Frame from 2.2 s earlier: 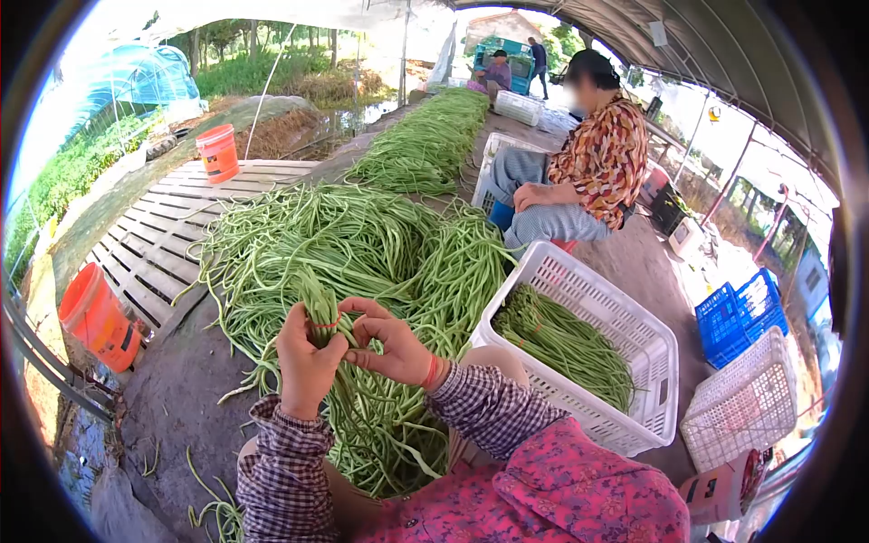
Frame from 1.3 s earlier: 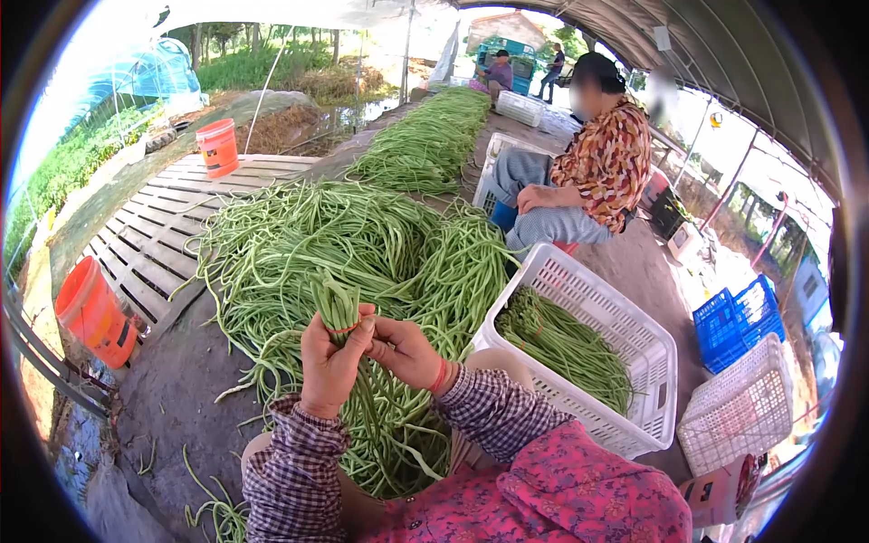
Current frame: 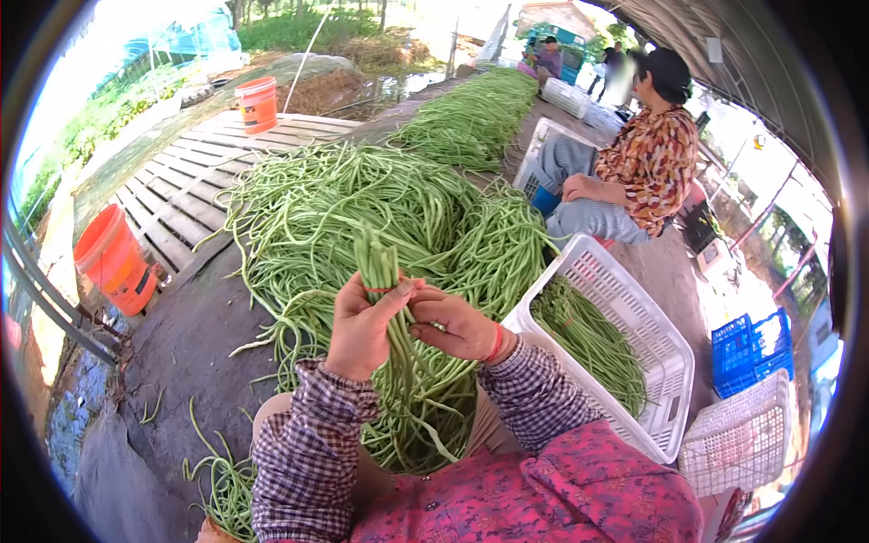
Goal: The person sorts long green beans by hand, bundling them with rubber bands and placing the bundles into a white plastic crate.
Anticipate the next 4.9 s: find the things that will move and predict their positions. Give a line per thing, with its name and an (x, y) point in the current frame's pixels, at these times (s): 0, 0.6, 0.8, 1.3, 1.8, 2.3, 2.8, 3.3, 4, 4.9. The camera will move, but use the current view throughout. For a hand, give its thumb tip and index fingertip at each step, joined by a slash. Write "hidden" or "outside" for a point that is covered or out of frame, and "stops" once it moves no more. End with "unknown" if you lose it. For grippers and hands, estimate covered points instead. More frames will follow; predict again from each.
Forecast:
bundle of long green beans with red rubber band: (395, 333) (384, 350) (377, 317) (379, 319) (385, 310) (394, 311) (396, 310) (394, 316) (402, 319) (381, 341)
left hand: (403, 285)/(400, 274) (397, 304)/(384, 274) (366, 271)/(370, 252) (348, 259)/(370, 254) (358, 283)/(376, 250) (394, 286)/(391, 262) (378, 299)/(386, 260) (383, 302)/(384, 264) (392, 303)/(380, 260) (405, 308)/(387, 298)
right hand: (412, 335)/(420, 327) (384, 395)/(356, 377) (372, 349)/(368, 336) (401, 319)/(380, 298) (394, 322)/(413, 289) (401, 312)/(391, 294) (417, 290)/(419, 273) (404, 314)/(407, 296) (412, 313)/(407, 298) (390, 337)/(376, 333)

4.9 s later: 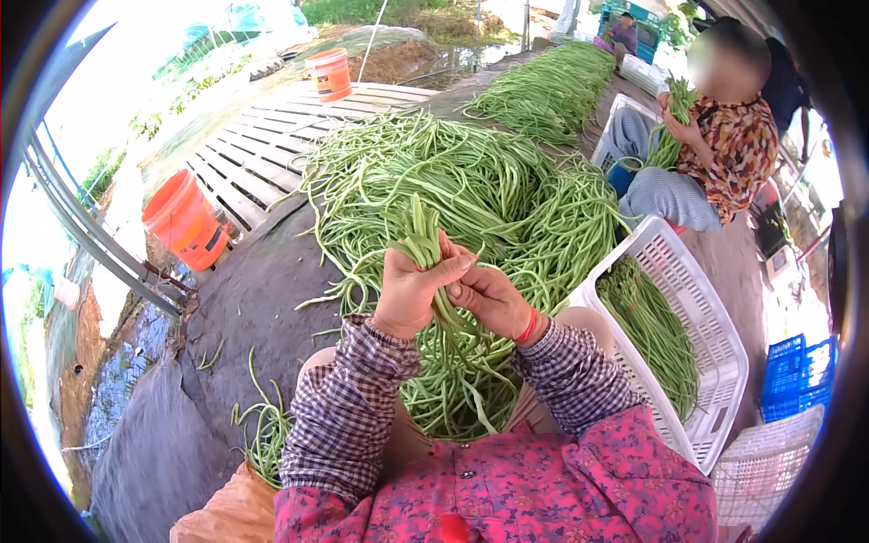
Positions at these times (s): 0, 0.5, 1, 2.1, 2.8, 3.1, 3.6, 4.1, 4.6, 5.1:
bundle of long green beans with red rubber band: (440, 296) (439, 300) (449, 287) (437, 296) (418, 287) (439, 297) (491, 255) (502, 256) (589, 237) (619, 219)
left hand: (466, 264)/(448, 252) (458, 264)/(438, 248) (441, 248)/(445, 221) (457, 237)/(437, 222) (429, 222)/(415, 214) (407, 208)/(433, 206) (452, 259)/(465, 239) (491, 293)/(490, 252) (503, 289)/(513, 273) (491, 307)/(495, 312)
right hand: (449, 293)/(437, 289) (449, 306)/(462, 309) (472, 258)/(453, 269) (466, 266)/(452, 240) (492, 318)/(475, 317) (433, 313)/(410, 284) (528, 198)/(502, 196) (540, 200)/(508, 186) (663, 182)/(636, 165) (712, 148)/(694, 136)

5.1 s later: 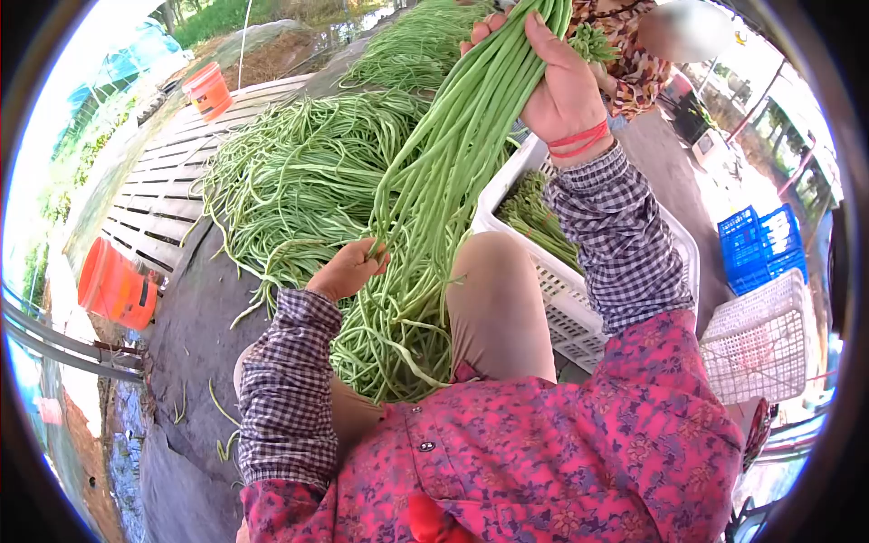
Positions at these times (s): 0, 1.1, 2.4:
bundle of long green beans with red rubber band: (462, 129) (607, 134) (637, 154)
left hand: (378, 261)/(385, 263) (552, 251)/(560, 226) (542, 238)/(541, 201)
right hand: (535, 19)/(507, 16) (691, 12)/(670, 6) (742, 60)/(728, 54)

